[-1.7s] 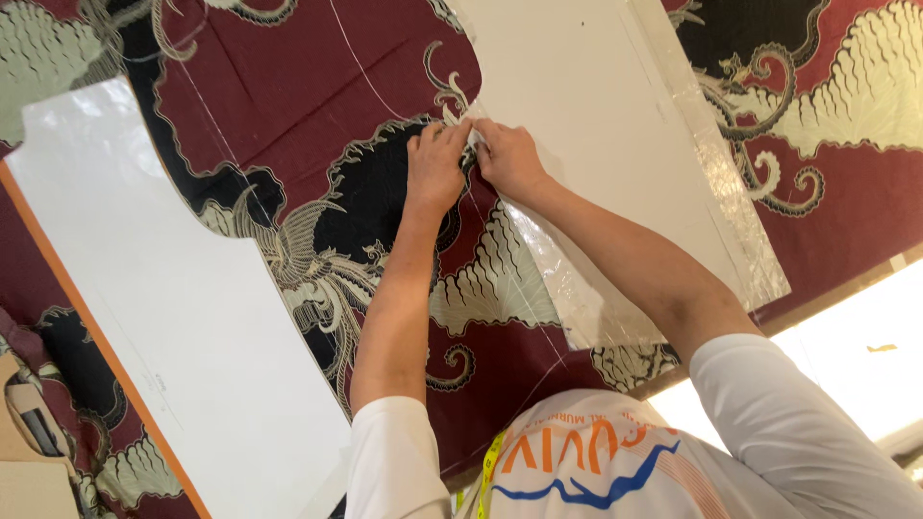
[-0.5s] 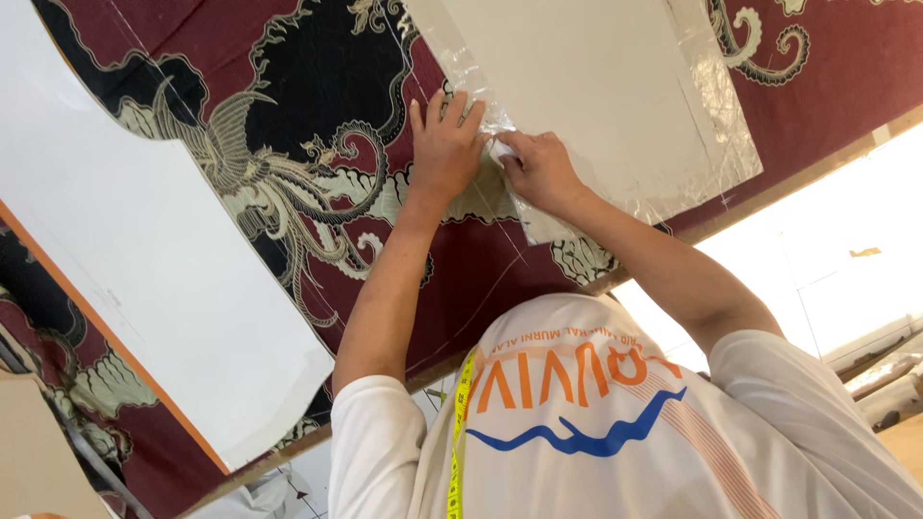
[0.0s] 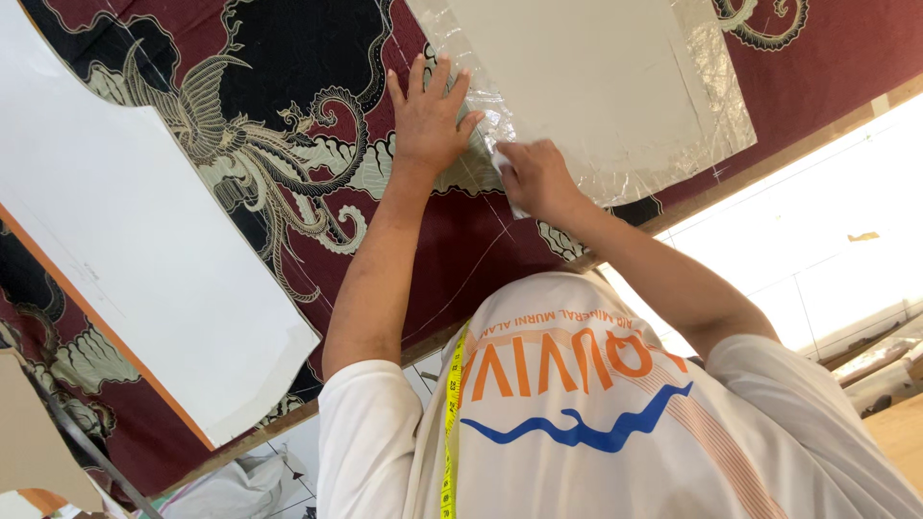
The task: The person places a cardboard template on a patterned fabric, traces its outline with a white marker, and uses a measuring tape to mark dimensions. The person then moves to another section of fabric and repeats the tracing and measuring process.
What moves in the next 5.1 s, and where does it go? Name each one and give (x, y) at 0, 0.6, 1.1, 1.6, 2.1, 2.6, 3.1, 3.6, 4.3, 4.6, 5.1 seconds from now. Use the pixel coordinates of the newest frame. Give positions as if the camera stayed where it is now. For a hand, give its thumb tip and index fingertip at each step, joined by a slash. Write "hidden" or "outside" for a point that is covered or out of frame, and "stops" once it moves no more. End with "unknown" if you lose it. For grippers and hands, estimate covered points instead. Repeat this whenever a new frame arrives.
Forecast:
beige cardboard template: (570, 50) (570, 50) (570, 50) (570, 50) outside outside outside outside stops
white tailor's chalk: (500, 159) (561, 195) (529, 214) (551, 205) (695, 124) (688, 33) outside outside outside outside outside
left hand: (480, 115)/(463, 72) (492, 136)/(477, 99) (516, 205)/(511, 174) (516, 207)/(509, 177) (501, 181)/(498, 154) (470, 16)/outside outside outside outside stops
right hand: (505, 168)/(500, 149) (565, 203)/(565, 187) (552, 221)/(532, 212) (563, 209)/(556, 196) (699, 126)/(705, 119) (689, 40)/(696, 27) outside outside outside outside outside

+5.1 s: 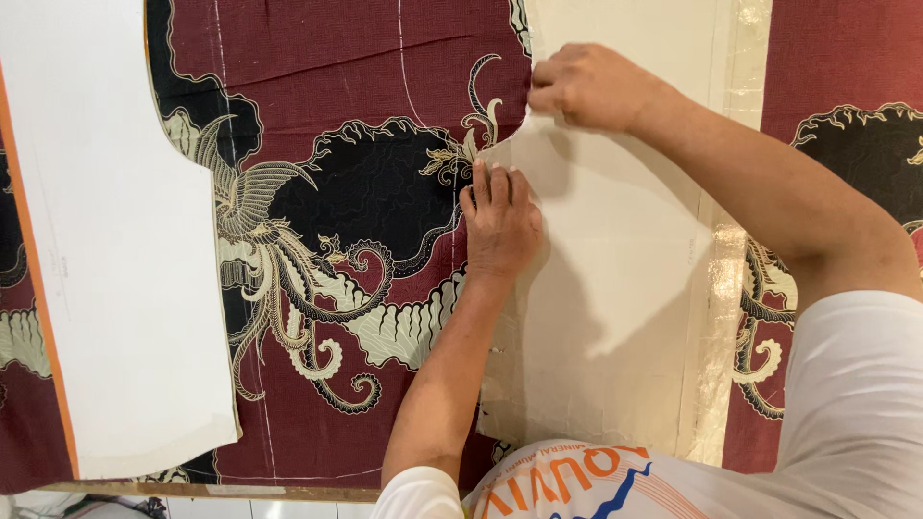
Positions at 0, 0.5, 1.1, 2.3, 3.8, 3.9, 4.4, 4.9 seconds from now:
white tailor's chalk: (533, 103) (542, 97) (545, 93) outside outside outside outside outside
left hand: (524, 204)/(510, 170) (523, 203)/(511, 169) (521, 204)/(509, 171) (529, 203)/(513, 169) outside outside outside outside
right hand: (555, 105)/(545, 104) (547, 100)/(542, 82) (552, 87)/(545, 74) outside outside outside outside outside

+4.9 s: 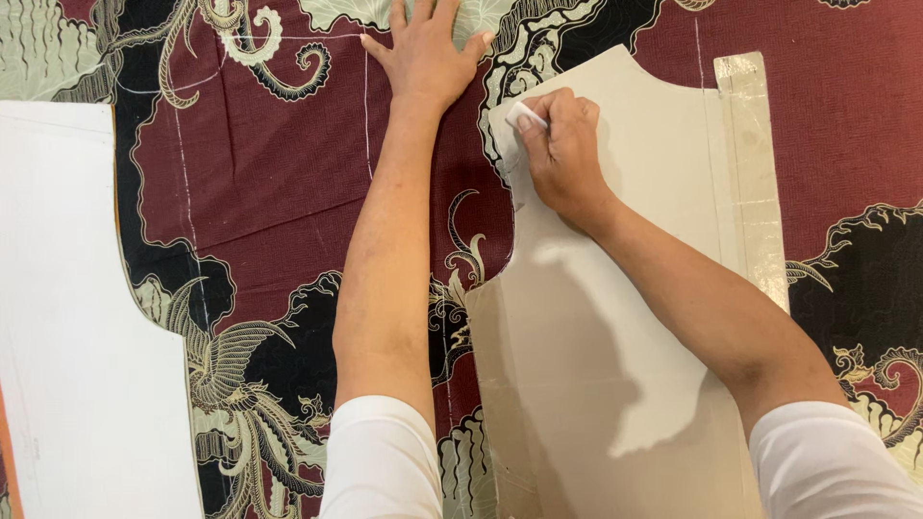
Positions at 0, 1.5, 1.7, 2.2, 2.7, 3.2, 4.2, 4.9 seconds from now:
white tailor's chalk: (525, 117) (480, 5) (476, 2) (511, 144) (507, 131) (495, 98) (447, 11) (492, 114)
left hand: (487, 40)/outside (558, 210)/(542, 179) (556, 213)/(541, 178) (561, 216)/(536, 175) (562, 214)/(540, 173) (540, 181)/(539, 160) (546, 181)/(535, 125) (547, 177)/(534, 128)
right hand: (522, 118)/(530, 116) outside (473, 3)/(493, 4) (511, 149)/(506, 124) (512, 134)/(505, 115) (497, 99)/(493, 78) (461, 15)/(457, 7) (506, 117)/(498, 104)

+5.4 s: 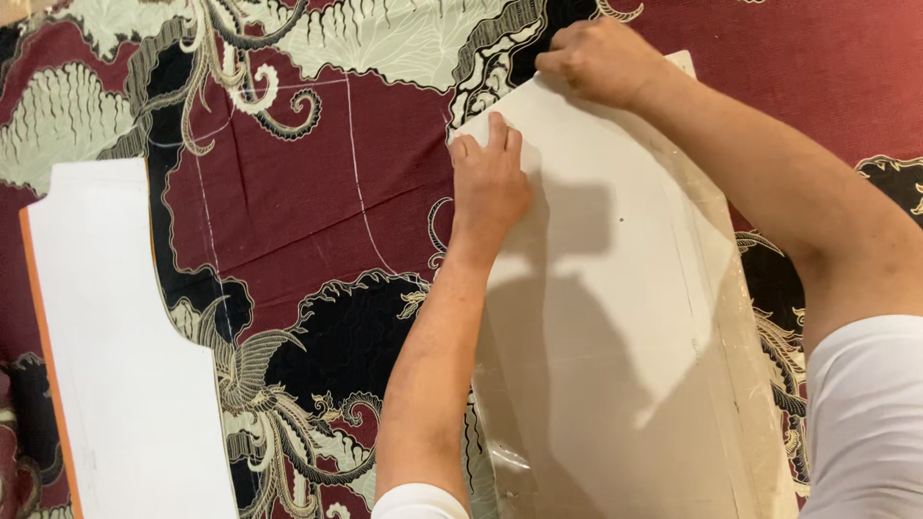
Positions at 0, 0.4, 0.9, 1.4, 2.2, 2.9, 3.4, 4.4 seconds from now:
white tailor's chalk: (532, 70) (599, 18) outside (711, 140) (757, 78) (677, 47) (669, 46) (655, 57)
left hand: (509, 164)/(504, 127) (513, 166)/(520, 119) (579, 150)/(541, 116) (578, 153)/(574, 112) (598, 164)/(632, 133) (643, 164)/(670, 114) stops
right hand: (559, 75)/(555, 71) (607, 28)/(617, 24) outside (713, 144)/(721, 144) (754, 82)/(772, 64) (678, 49)/(686, 25) (676, 49)/(675, 25) (659, 58)/(660, 32)

